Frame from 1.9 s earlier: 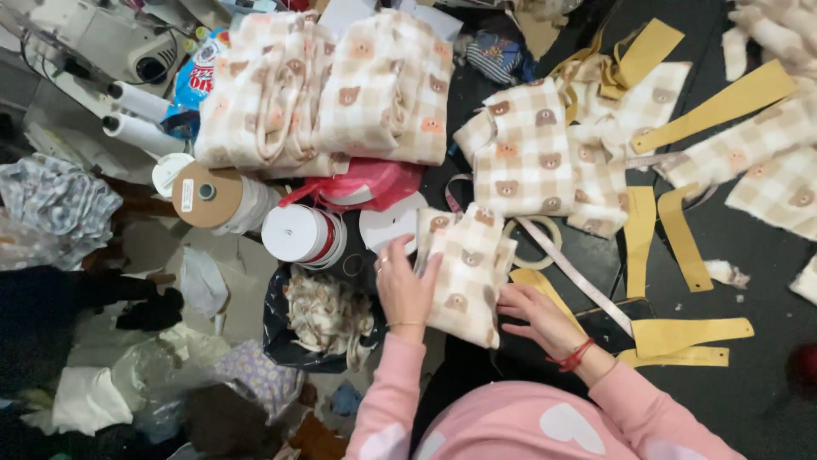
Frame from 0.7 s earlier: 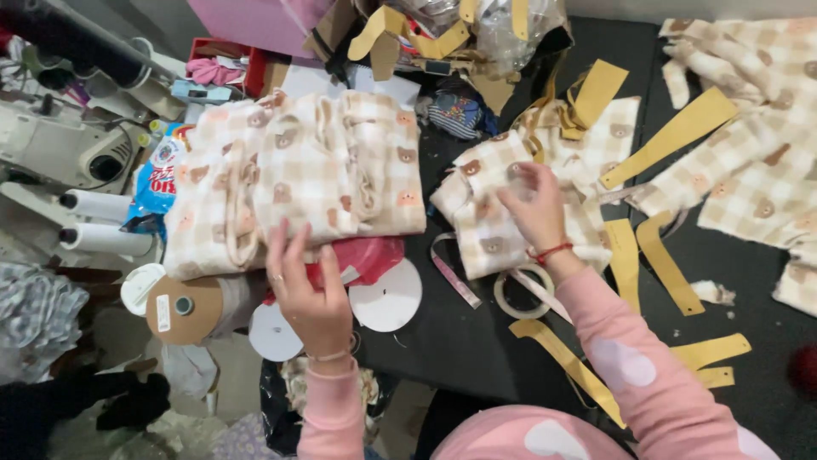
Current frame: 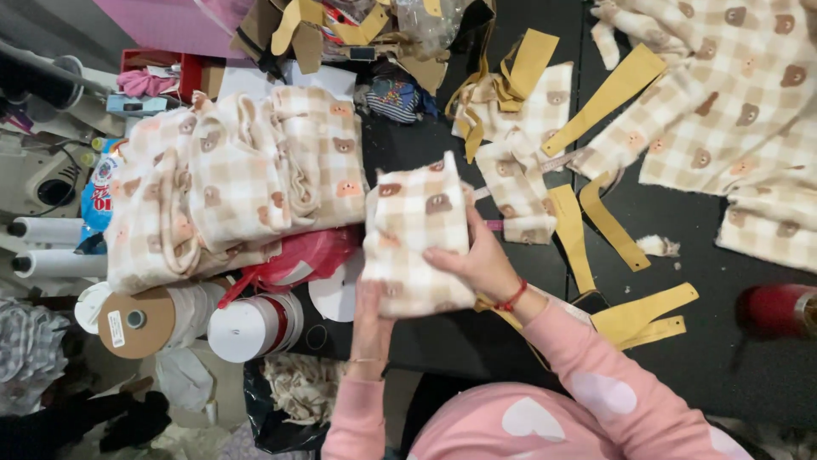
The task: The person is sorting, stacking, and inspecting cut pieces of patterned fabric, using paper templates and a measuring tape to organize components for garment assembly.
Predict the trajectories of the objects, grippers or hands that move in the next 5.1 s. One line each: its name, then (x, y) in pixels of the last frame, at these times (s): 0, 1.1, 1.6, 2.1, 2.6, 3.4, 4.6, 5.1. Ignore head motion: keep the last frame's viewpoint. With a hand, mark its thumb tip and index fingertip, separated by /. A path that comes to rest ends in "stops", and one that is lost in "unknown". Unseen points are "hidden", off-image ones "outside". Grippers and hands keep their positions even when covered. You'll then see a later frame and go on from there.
stack of bear-print fabric panels: (416, 240) (399, 324) stops
long bear-print fabric strip: (517, 185) (461, 314) (423, 332) (422, 320) (382, 273) (372, 277) stops
short folded bear-print fabric band: (638, 125) (638, 125) (635, 115) (599, 180) (636, 268) (534, 273) (532, 253) (532, 253)
long folded yellow paper template: hidden hidden hidden (653, 106) (653, 106) (631, 111) (582, 284) (596, 278)
left hand: (375, 284)/(376, 264) (482, 342)/(454, 285) (430, 354)/(429, 335) (412, 334)/(411, 310) (433, 368)/(454, 331) (503, 308)/(502, 280) (552, 337)/(540, 280) (551, 328)/(541, 275)
right hand: (428, 252)/(441, 207) (495, 335)/(488, 320) (688, 88)/(712, 61) (631, 197)/(635, 185) (691, 269)/(690, 248) (606, 145)/(587, 129) (578, 305)/(581, 252) (585, 300)/(590, 252)

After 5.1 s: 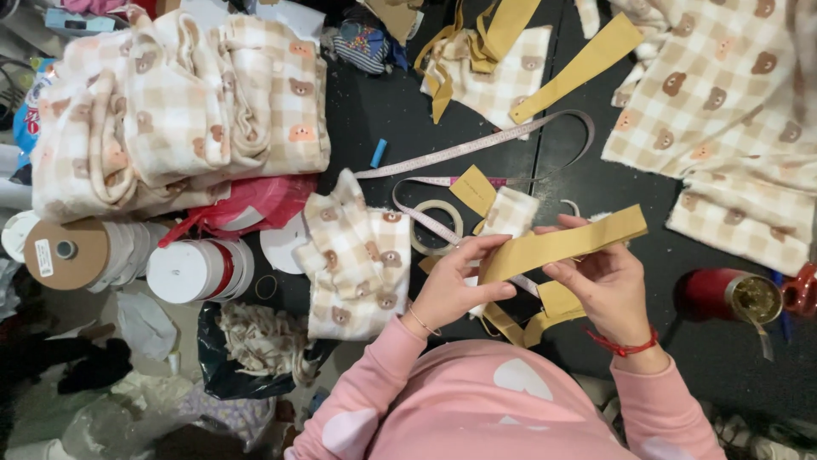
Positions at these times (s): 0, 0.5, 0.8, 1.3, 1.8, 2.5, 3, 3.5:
short folded bear-print fabric band: (508, 220) (508, 220) (508, 220) (508, 220) (508, 220) (497, 247) (501, 236) (519, 221)
long folded yellow paper template: (562, 245) (558, 255) (560, 255) (568, 248) (571, 254) (595, 257) (529, 299) (529, 299)
left hand: (512, 293)/(509, 240) (527, 302)/(522, 249) (527, 308)/(526, 253) (524, 300)/(513, 250) (472, 262)/(465, 214) (467, 303)/(468, 284) (458, 283)/(462, 283) (365, 301)/(361, 287)
right hand: (549, 267)/(560, 220) (569, 269)/(577, 236) (565, 277)/(577, 242) (570, 283)/(584, 244) (592, 284)/(611, 250) (596, 253)/(649, 213) (532, 215)/(546, 200) (546, 218)/(555, 187)

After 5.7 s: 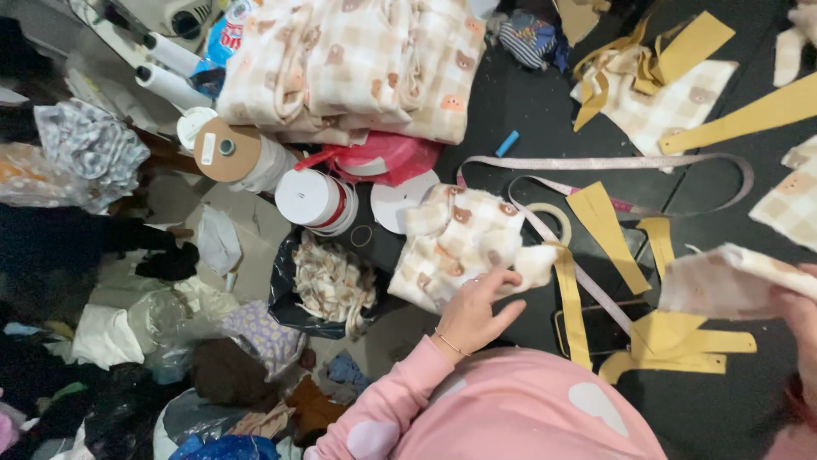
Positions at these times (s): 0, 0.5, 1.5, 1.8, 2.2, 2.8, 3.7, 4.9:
long bear-print fabric strip: (492, 249) (490, 259) (546, 265) (504, 236) (489, 239) (435, 266) (448, 262) (469, 260)
short folded bear-print fabric band: (728, 281) (687, 277) (643, 255) (643, 255) (643, 255) (643, 255) (653, 252) (460, 252)
left hand: (518, 305)/(515, 283) (492, 262)/(475, 247) (426, 350)/(445, 329) (409, 309)/(414, 291) (383, 313)/(387, 299) (374, 304)/(385, 303) (404, 290)/(399, 273) (404, 271)/(403, 259)
right hand: (784, 303)/(784, 286) (739, 278)/(756, 264) (666, 201)/(664, 190) (640, 154)/(636, 150) (616, 149)/(595, 155) (507, 234)/(487, 222) (676, 240)/(701, 234) (526, 240)/(531, 231)

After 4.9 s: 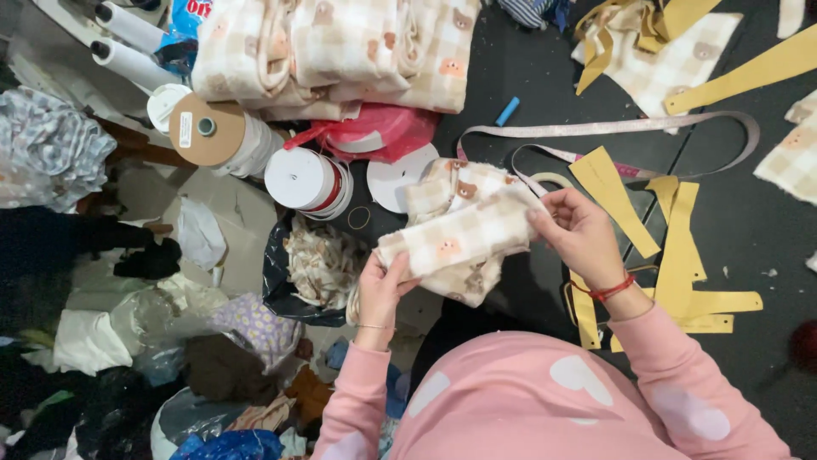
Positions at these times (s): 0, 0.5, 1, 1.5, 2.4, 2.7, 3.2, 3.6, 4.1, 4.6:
short folded bear-print fabric band: (462, 234) (502, 110) (519, 64) stops
long folded yellow paper template: (677, 252) (677, 252) (677, 252) (677, 252) (677, 252) (696, 260) (697, 290) (710, 311) (711, 250) outside
short tapered yellow paper template: (613, 198) (613, 198) (613, 198) (613, 198) (613, 198) (613, 198) (613, 198) (613, 198) (704, 188) outside
curved yellow paper template: (664, 198) (664, 198) (664, 198) (664, 198) (664, 198) (664, 198) (664, 198) (664, 198) (672, 228) (740, 20)
curved yellow paper template: (585, 310) (585, 310) (585, 310) (585, 310) (585, 310) (585, 310) (604, 273) (625, 279) (617, 159) outside
pair of yellow paper templates: (709, 310) (709, 310) (709, 310) (709, 310) (652, 313) (659, 317) (647, 335) (669, 319) (682, 265) outside
small fabric scrap: hidden (527, 252) (543, 278) (535, 305) (307, 304) hidden hidden hidden hidden hidden
left hand: (403, 256)/(401, 243) (483, 111)/(489, 91) (532, 276)/(539, 229) (457, 308)/(462, 311) (316, 307)/(312, 303) (308, 269)/(272, 265) (560, 283)/(571, 284) (587, 277)/(591, 271) (638, 203)/(635, 203) (688, 48)/(689, 23)
right hand: (532, 218)/(536, 209) (516, 276)/(529, 258) (537, 282)/(536, 272) (597, 293)/(590, 277) (649, 337)/(666, 305) (676, 334)/(702, 312) (682, 365)/(700, 333) (701, 350)/(704, 332) (673, 251)/(697, 244) outside

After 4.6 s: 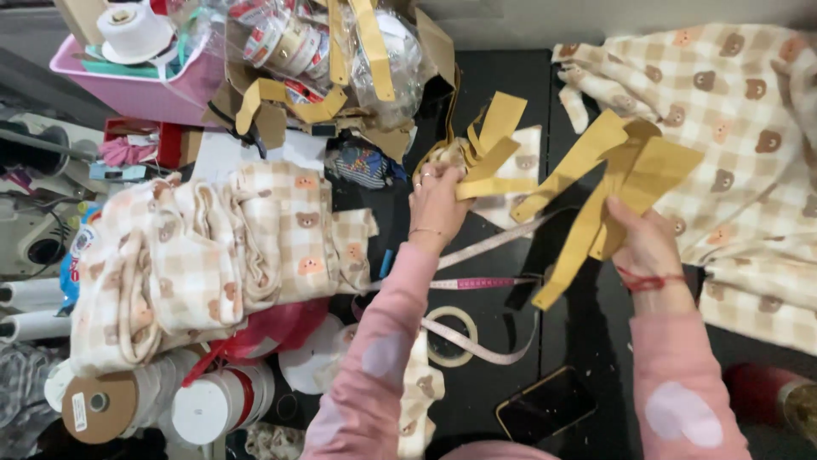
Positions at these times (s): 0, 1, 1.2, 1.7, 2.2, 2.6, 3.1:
long folded yellow paper template: (600, 211) (552, 172) (635, 140) (453, 218) (377, 243) (336, 80) (301, 77)
long tapered yellow paper template: (572, 164) (555, 152) (632, 147) (462, 213) (392, 236) (348, 78) (301, 77)
short tapered yellow paper template: (485, 172) (523, 100) (478, 66) (440, 214) (374, 245) (334, 81) (301, 77)
curved yellow paper template: (495, 187) (524, 96) (489, 81) (432, 220) (362, 251) (325, 82) (301, 77)
curved yellow paper template: (466, 166) (518, 105) (473, 76) (442, 214) (376, 244) (335, 81) (301, 77)
pair of yellow paper templates: (632, 192) (552, 164) (642, 134) (450, 220) (373, 246) (333, 81) (301, 77)
bunch of bent yellow paper templates: (488, 134) (522, 102) (474, 66) (443, 213) (378, 243) (337, 80) (301, 77)
left hand: (480, 201)/(471, 182) (515, 127)/(493, 110) (453, 111)/(443, 81) (427, 228)/(430, 203) (351, 254)/(326, 229) (319, 267)/(301, 240) (339, 346)/(323, 336)
right hand: (609, 203)/(606, 190) (557, 148)/(572, 147) (630, 131)/(635, 121) (457, 227)/(458, 207) (403, 242)/(407, 218) (342, 81)/(362, 35) (351, 53)/(339, 2)

